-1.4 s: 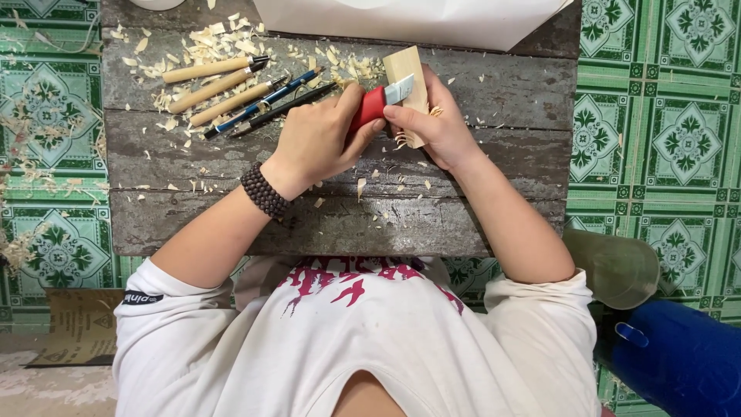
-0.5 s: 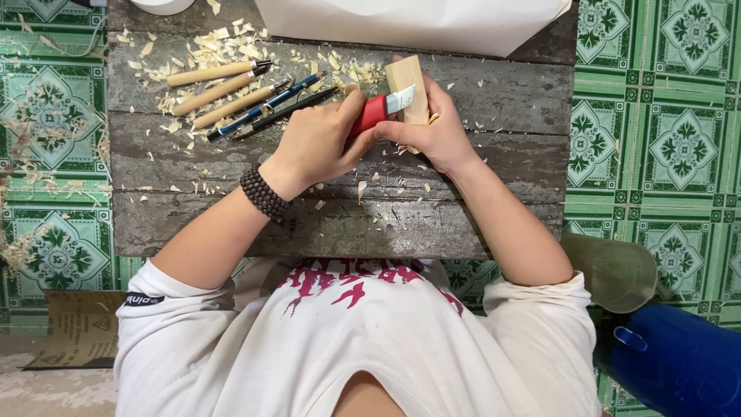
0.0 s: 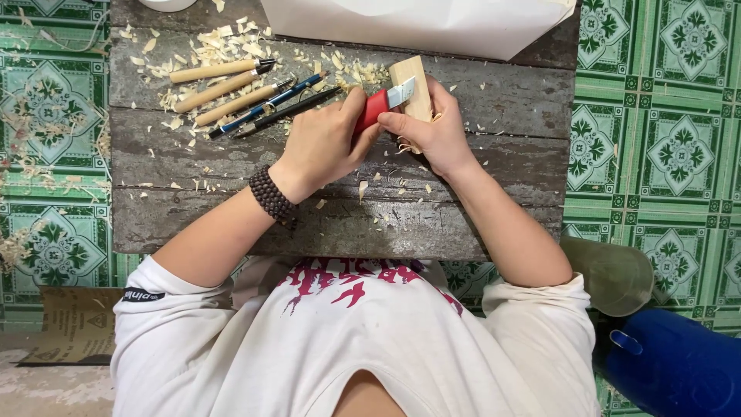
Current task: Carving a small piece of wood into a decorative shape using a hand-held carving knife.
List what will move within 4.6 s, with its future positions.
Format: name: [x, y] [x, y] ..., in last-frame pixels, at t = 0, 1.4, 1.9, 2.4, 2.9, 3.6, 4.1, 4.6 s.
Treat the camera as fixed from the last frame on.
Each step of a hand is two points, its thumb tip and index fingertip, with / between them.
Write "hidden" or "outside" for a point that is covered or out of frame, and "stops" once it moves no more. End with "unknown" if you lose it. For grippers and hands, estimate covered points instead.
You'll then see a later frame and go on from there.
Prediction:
red-handled carving knife: [375, 107] [373, 122] [371, 114] [374, 118] [374, 120] [370, 118] stops
small pale wood block: [411, 98] [412, 107] [413, 107] [404, 110] stops
left hand: [375, 119]/[357, 106] [372, 137]/[358, 117] [373, 133]/[356, 111] [374, 133]/[366, 104] [374, 136]/[359, 116] [368, 133]/[355, 115] stops
right hand: [385, 120]/[396, 90] [381, 137]/[409, 57] [381, 137]/[412, 55] [388, 137]/[399, 76] [382, 141]/[392, 71] [379, 136]/[403, 60] [380, 131]/[400, 66] [382, 127]/[401, 64]

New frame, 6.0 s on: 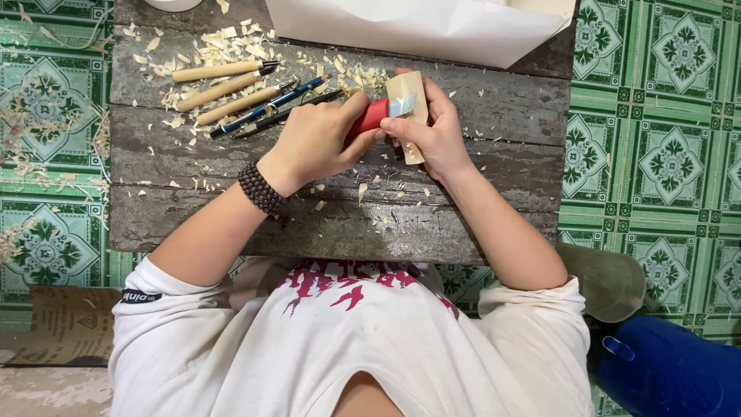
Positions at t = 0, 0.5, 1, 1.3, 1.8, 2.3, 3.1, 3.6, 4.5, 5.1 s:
left hand: [379, 127]/[359, 110] [375, 132]/[352, 120] [376, 125]/[353, 115] [373, 130]/[349, 119] [371, 131]/[349, 121] [376, 126]/[351, 117] [372, 122]/[354, 105] [374, 136]/[350, 129] [379, 124]/[356, 112] [375, 131]/[352, 122]

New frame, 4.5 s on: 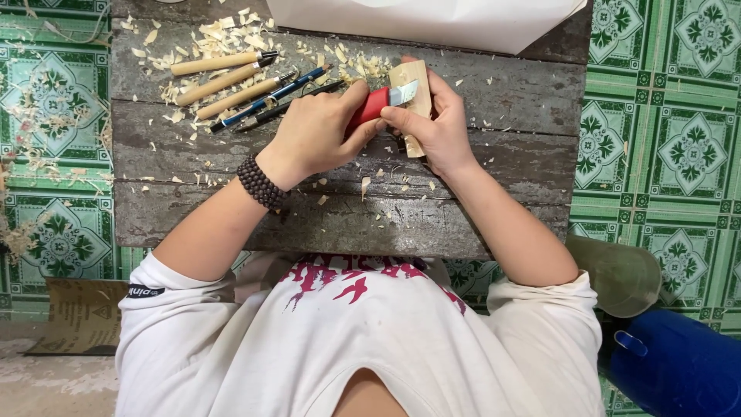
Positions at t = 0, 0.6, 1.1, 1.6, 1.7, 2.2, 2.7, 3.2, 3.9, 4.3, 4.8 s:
red-handled carving knife: [374, 104] [372, 108] [374, 105] [372, 110] [372, 108] [371, 102] [370, 106] [370, 103] [357, 84] [348, 85] [340, 75]
small pale wood block: [411, 107] [412, 108] [413, 105] [412, 108] [412, 105] [411, 105] [409, 110] [404, 114] [417, 103] [405, 99] [391, 94]
left hand: [381, 117]/[357, 104] [377, 124]/[354, 115] [380, 118]/[356, 106] [379, 127]/[354, 119] [379, 125]/[354, 116] [378, 120]/[354, 112] [371, 119]/[349, 101] [375, 114]/[351, 99] [369, 100]/[351, 92] [362, 115]/[373, 94] [355, 103]/[363, 88]
right hand: [386, 115]/[402, 61] [382, 118]/[403, 59] [386, 115]/[403, 59] [382, 120]/[403, 55] [383, 118]/[402, 57] [386, 111]/[402, 58] [389, 117]/[401, 61] [389, 109]/[404, 66] [402, 105]/[425, 50] [386, 116]/[406, 62] [386, 117]/[395, 66]

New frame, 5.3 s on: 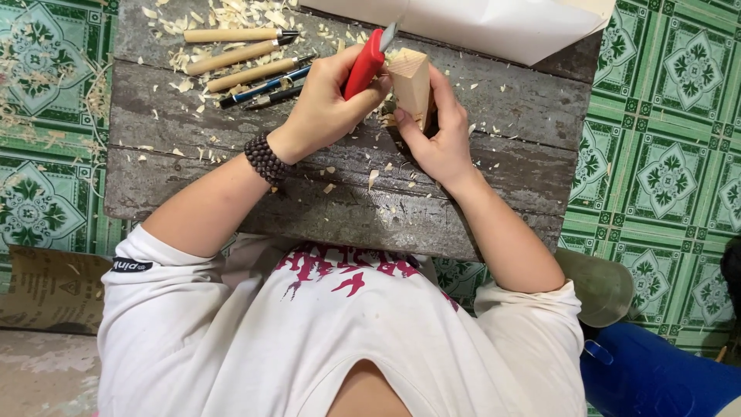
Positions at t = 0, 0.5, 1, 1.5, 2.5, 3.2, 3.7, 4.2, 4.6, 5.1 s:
red-handled carving knife: [367, 63] [359, 52] [358, 55] [360, 54] [379, 81] [390, 105] [392, 107] [396, 110] [398, 108] [395, 115]
small pale wood block: [410, 88] [406, 88] [408, 87] [404, 89] [426, 98] [430, 103] [429, 114] [430, 115] [431, 118] [431, 125]
left hand: [379, 91]/[385, 79] [372, 77]/[376, 72] [373, 80]/[379, 73] [370, 82]/[374, 77] [390, 103]/[380, 82] [376, 113]/[373, 86] [379, 111]/[376, 87] [377, 113]/[376, 94] [377, 108]/[376, 90] [373, 115]/[372, 100]
right hand: [401, 114]/[419, 65] [400, 115]/[417, 69] [401, 114]/[421, 66] [399, 116]/[413, 77] [428, 118]/[421, 67] [408, 119]/[430, 65] [399, 136]/[429, 56] [396, 138]/[430, 75] [399, 126]/[426, 80] [398, 139]/[424, 78]

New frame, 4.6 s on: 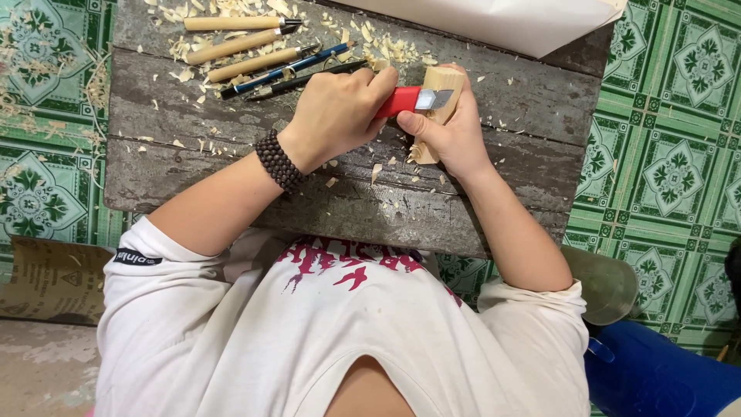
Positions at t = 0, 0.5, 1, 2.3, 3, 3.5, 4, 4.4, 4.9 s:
small pale wood block: [435, 112] [436, 119] [435, 120] [436, 124] stops
left hand: [381, 101]/[380, 83] [376, 108]/[376, 93] [376, 101]/[377, 80] [376, 99]/[376, 76] [372, 105]/[375, 79] [369, 107]/[371, 82] [372, 106]/[372, 85] [365, 111]/[365, 96] [375, 104]/[373, 91]

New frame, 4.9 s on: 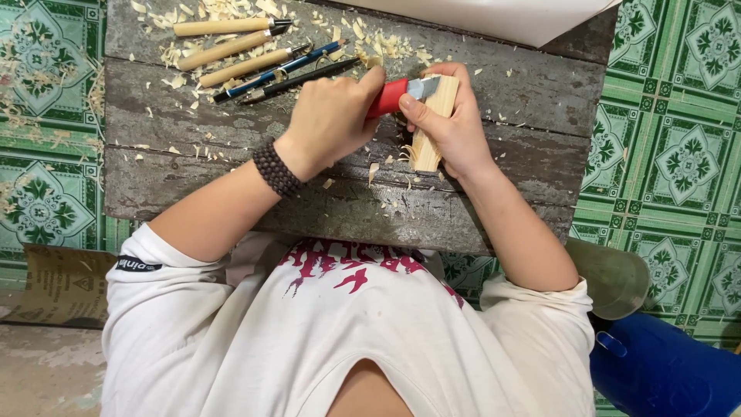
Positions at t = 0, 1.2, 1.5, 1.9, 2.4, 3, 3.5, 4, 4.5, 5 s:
red-handled carving knife: [391, 96] [392, 98] [384, 102] [383, 100] [389, 101] [391, 98] [385, 88] [383, 80] stops
small pale wood block: [433, 122] [434, 118] [432, 121] [431, 119] [431, 120] [430, 121] [421, 109] [421, 97] stops
left hand: [370, 99]/[367, 87] [371, 103]/[372, 73] [358, 108]/[368, 69] [359, 105]/[367, 64] [364, 104]/[370, 73] [364, 101]/[368, 64] [360, 96]/[364, 66] [357, 94]/[361, 59] [366, 100]/[371, 77] [369, 89]/[361, 61]
right hand: [405, 103]/[426, 74] [407, 101]/[431, 69] [403, 120]/[416, 76] [404, 118]/[415, 72] [395, 128]/[418, 73] [397, 120]/[421, 75] [422, 109]/[414, 47] [427, 93]/[405, 53] [428, 92]/[405, 70] [426, 89]/[407, 70]

